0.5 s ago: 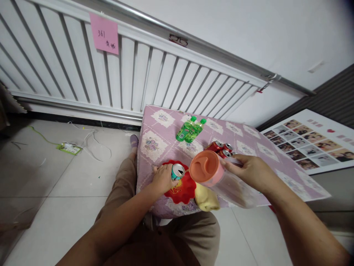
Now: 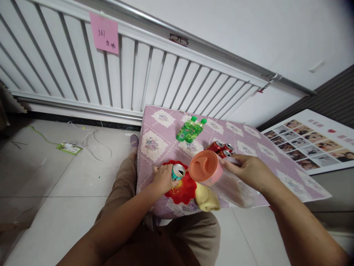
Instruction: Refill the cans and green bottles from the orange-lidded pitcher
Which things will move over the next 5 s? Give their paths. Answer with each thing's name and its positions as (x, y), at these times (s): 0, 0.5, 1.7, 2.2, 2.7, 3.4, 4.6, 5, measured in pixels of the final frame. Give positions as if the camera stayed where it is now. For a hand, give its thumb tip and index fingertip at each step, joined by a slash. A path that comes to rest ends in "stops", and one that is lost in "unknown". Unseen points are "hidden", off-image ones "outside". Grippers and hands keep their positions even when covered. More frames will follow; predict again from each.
clear pitcher with orange lid: hidden hidden hidden hidden hidden (225, 174) (203, 150) (204, 151)

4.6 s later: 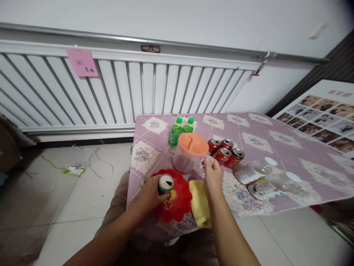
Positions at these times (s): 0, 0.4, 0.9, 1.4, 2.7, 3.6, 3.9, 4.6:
teal soda can: (165, 185) (164, 185) (165, 185) (165, 186) (166, 187) (170, 191) (175, 196) (218, 184)
yellow cloth: (200, 202) (200, 202) (201, 202) (202, 201) (203, 202) (222, 213) stops
left hand: (167, 194)/(164, 178) (168, 194)/(163, 178) (168, 195)/(163, 174) (168, 195)/(164, 176) (167, 196)/(164, 178) (171, 198)/(169, 180) (174, 204)/(173, 184) (154, 174)/(150, 167)
right hand: (206, 158)/(206, 158) (206, 182)/(216, 176) (195, 196)/(200, 185) (198, 200)/(203, 186) (198, 198)/(205, 185) (172, 212)/(177, 184) (175, 208)/(177, 185) (212, 192)/(221, 176)

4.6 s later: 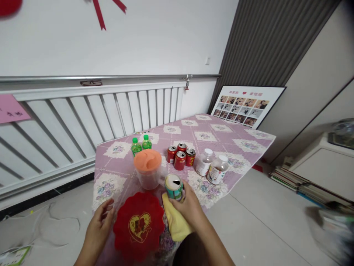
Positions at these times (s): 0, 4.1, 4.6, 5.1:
teal soda can: (175, 188) (177, 166) (178, 166) (179, 192)
right hand: (172, 197)/(176, 179) (173, 173)/(177, 163) (173, 173)/(178, 164) (174, 201)/(180, 186)

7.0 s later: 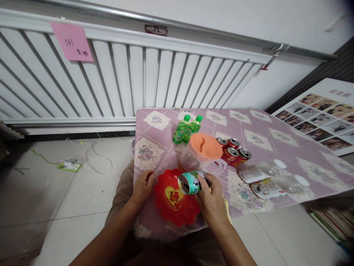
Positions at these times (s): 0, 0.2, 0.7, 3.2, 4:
teal soda can: (191, 183) (192, 183) (188, 189) hidden (216, 156)
right hand: (198, 187)/(196, 174) (199, 187)/(198, 174) (187, 198)/(191, 181) unknown

